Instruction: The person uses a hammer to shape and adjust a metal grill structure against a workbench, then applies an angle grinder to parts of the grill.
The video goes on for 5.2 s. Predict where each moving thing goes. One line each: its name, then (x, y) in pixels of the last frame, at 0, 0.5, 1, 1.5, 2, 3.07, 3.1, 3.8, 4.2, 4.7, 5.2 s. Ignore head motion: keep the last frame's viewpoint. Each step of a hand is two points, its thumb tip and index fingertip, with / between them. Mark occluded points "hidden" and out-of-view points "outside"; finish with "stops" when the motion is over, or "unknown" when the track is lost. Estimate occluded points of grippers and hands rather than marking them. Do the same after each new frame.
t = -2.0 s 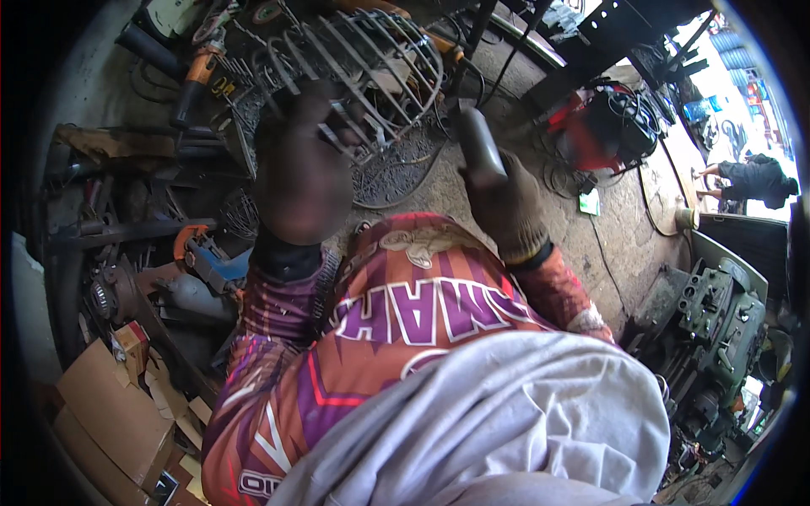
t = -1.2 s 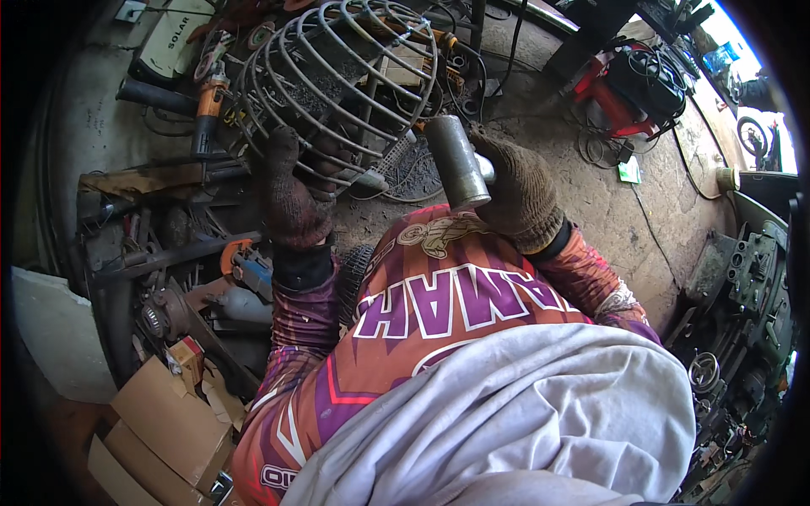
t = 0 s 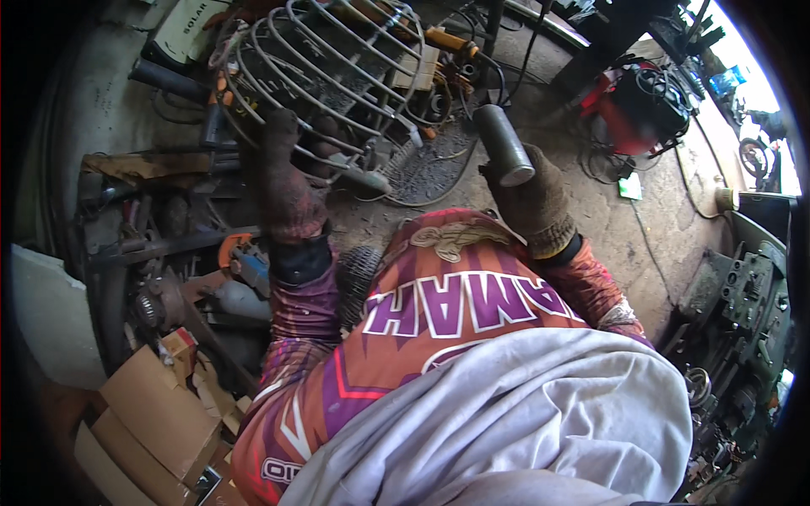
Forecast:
curved metal wire grill: (327, 83) (350, 83) (365, 77) (346, 72) (406, 84) (415, 103) (415, 104) (395, 104) (378, 107) (349, 99) (343, 96)
steel hammer with cylindrical head: (504, 147) (536, 116) (496, 144) (526, 148) (557, 91) (545, 88) (544, 89) (541, 74) (479, 163) (491, 131) (492, 136)
left hand: (282, 118)/(287, 97) (274, 139)/(283, 105) (300, 122)/(292, 89) (308, 113)/(304, 86) (303, 114)/(330, 95) (325, 123)/(359, 102) (327, 125)/(360, 103) (327, 121)/(346, 97) (328, 117)/(331, 94) (328, 104)/(341, 89) (317, 111)/(317, 98)
right hand: (487, 169)/(504, 146) (499, 156)/(502, 131) (479, 173)/(482, 118) (500, 177)/(504, 129) (531, 107)/(507, 94) (538, 86)/(504, 74) (535, 85)/(503, 71) (501, 102)/(508, 78) (478, 183)/(481, 138) (488, 170)/(489, 129) (489, 157)/(489, 117)

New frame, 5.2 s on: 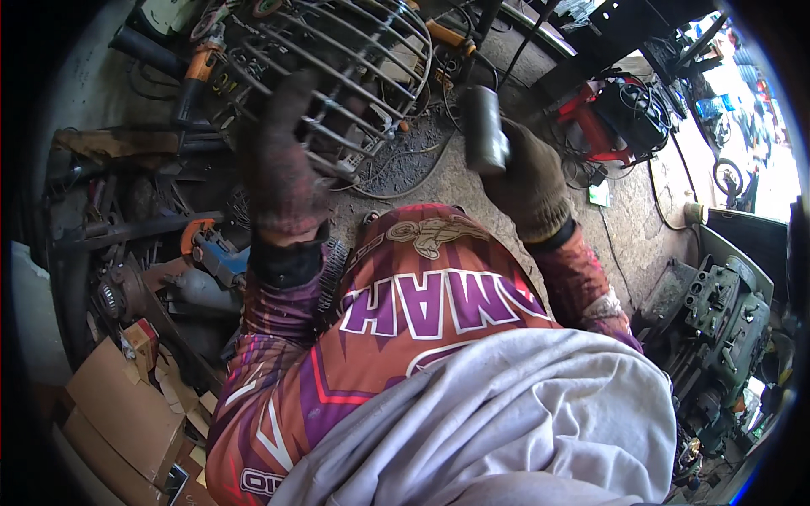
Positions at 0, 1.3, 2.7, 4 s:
curved metal wire grill: (335, 73) (339, 73) (326, 62) (358, 68)
steel hammer with cylindrical head: (485, 132) (479, 164) (479, 144) (500, 203)
left hand: (306, 87)/(305, 74) (268, 110)/(277, 70) (297, 81)/(282, 54) (322, 65)/(327, 55)
right hand: (479, 152)/(485, 111) (463, 186)/(475, 143) (477, 154)/(484, 113) (458, 196)/(458, 148)

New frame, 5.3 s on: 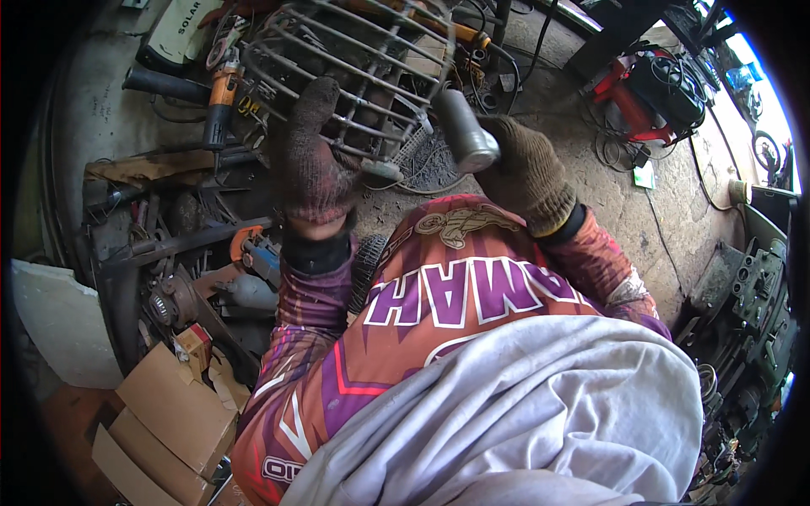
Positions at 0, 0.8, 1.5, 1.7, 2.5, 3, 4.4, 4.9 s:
curved metal wire grill: (352, 76) (370, 95) (375, 90) (379, 92) (381, 98) (390, 84) (419, 111) (391, 109)
steel hammer with cylindrical head: (466, 132) (556, 136) (537, 168) (541, 147) (558, 177) (561, 83) (540, 73) (506, 179)
left hand: (312, 93)/(314, 74) (288, 117)/(306, 78) (324, 95)/(337, 75) (316, 107)/(322, 79) (319, 114)/(319, 84) (327, 132)/(334, 79) (340, 104)/(362, 88) (328, 101)/(344, 88)
right hand: (468, 168)/(476, 120) (512, 161)/(522, 136) (495, 178)/(503, 132) (498, 173)/(511, 130) (498, 189)/(513, 144) (527, 101)/(511, 73) (513, 84)/(506, 68) (478, 224)/(481, 166)

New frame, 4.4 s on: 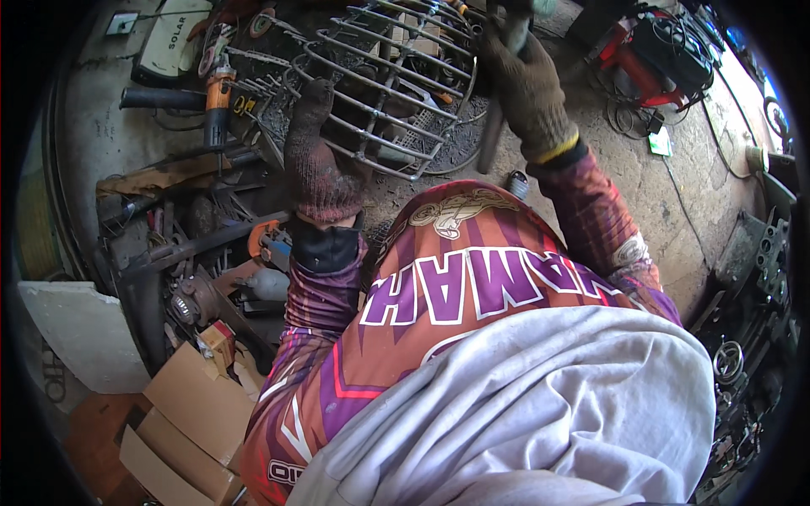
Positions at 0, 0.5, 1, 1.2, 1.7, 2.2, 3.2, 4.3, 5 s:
curved metal wire grill: (390, 83) (358, 85) (349, 85) (355, 83) (362, 83) (371, 76) (426, 76) (457, 129) (418, 118)
steel hammer with cylindrical head: (515, 28) (492, 143) (516, 138) (518, 138) (506, 122) (511, 39) (514, 81) (568, 79) (535, 111)
left hand: (304, 89)/(330, 70) (293, 88)/(312, 74) (256, 95)/(281, 67) (269, 101)/(284, 72) (270, 99)/(285, 64) (302, 97)/(326, 60) (388, 140)/(388, 112) (400, 101)/(413, 125) (381, 116)/(377, 126)
right hand: (486, 43)/(480, 29) (467, 192)/(464, 132) (480, 170)/(467, 120) (467, 183)/(462, 135) (473, 167)/(462, 121) (488, 67)/(469, 50) (488, 128)/(474, 70) (540, 101)/(531, 85) (512, 143)/(514, 101)

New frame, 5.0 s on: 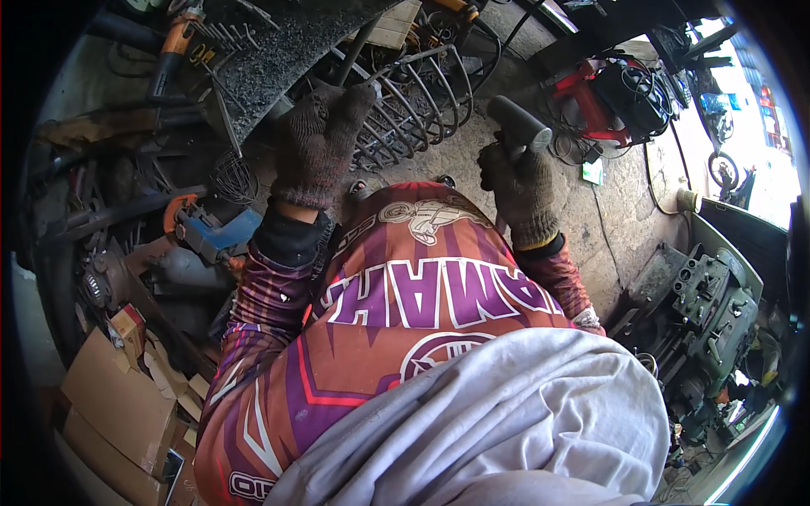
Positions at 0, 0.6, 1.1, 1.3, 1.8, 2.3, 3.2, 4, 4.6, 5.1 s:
curved metal wire grill: (408, 108) (400, 106) (398, 102) (403, 95) (394, 101) (391, 102) (388, 90) (403, 98) (423, 128) (436, 125)
steel hammer with cylindrical head: (518, 128) (475, 109) (504, 114) (617, 184) (472, 87) (496, 98) (604, 99) (552, 81) (570, 111) (580, 113)
left hand: (373, 96)/(356, 106) (379, 89)/(360, 102) (368, 79)/(345, 96) (372, 72)/(348, 95) (369, 85)/(345, 105) (359, 93)/(339, 104) (353, 75)/(334, 98) (329, 82)/(329, 98) (421, 59)/(423, 68) (391, 103)/(392, 108)
right hand: (487, 153)/(498, 113) (455, 147)/(465, 123) (467, 152)/(489, 125) (478, 161)/(496, 125) (472, 147)/(488, 119) (470, 158)/(489, 127) (496, 140)/(503, 103) (506, 121)/(504, 98) (506, 139)/(510, 120) (515, 130)/(520, 115)

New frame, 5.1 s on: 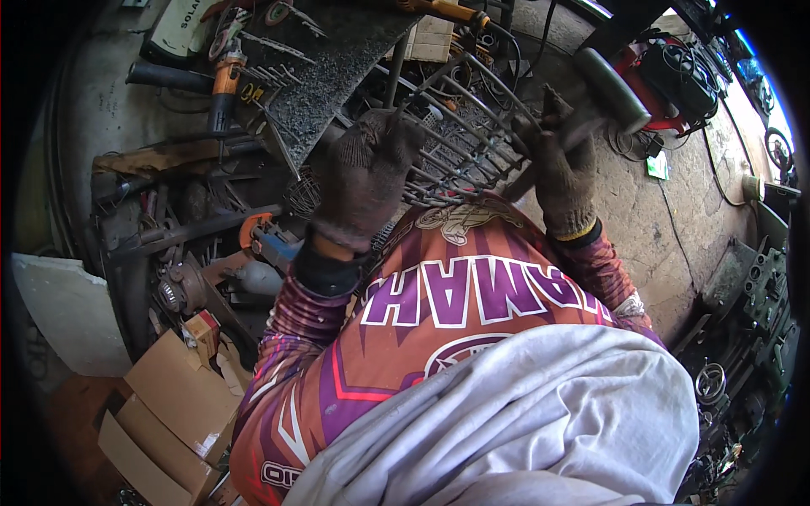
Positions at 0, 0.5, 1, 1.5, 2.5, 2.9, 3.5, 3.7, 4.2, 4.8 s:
curved metal wire grill: (458, 137) (418, 112) (411, 116) (417, 116) (443, 142) (445, 140) (437, 143) (442, 146) (453, 134) (458, 132)
steel hammer with cylindrical head: (601, 101) (498, 109) (552, 86) (488, 93) (583, 107) (577, 109) (571, 109) (573, 110) (591, 106) (600, 94)
left hand: (408, 123)/(414, 127) (398, 105)/(379, 111) (379, 101)/(366, 114) (390, 98)/(374, 106) (407, 97)/(420, 93) (413, 87)/(427, 91) (406, 81)/(419, 92) (416, 93)/(419, 97) (405, 146)/(410, 138) (425, 175)/(411, 167)
right hand: (538, 130)/(543, 114) (496, 159)/(502, 134) (519, 142)/(523, 102) (498, 153)/(505, 114) (525, 142)/(529, 126) (525, 142)/(526, 128) (517, 146)/(519, 134) (515, 149)/(521, 135) (540, 135)/(538, 119) (559, 121)/(550, 103)

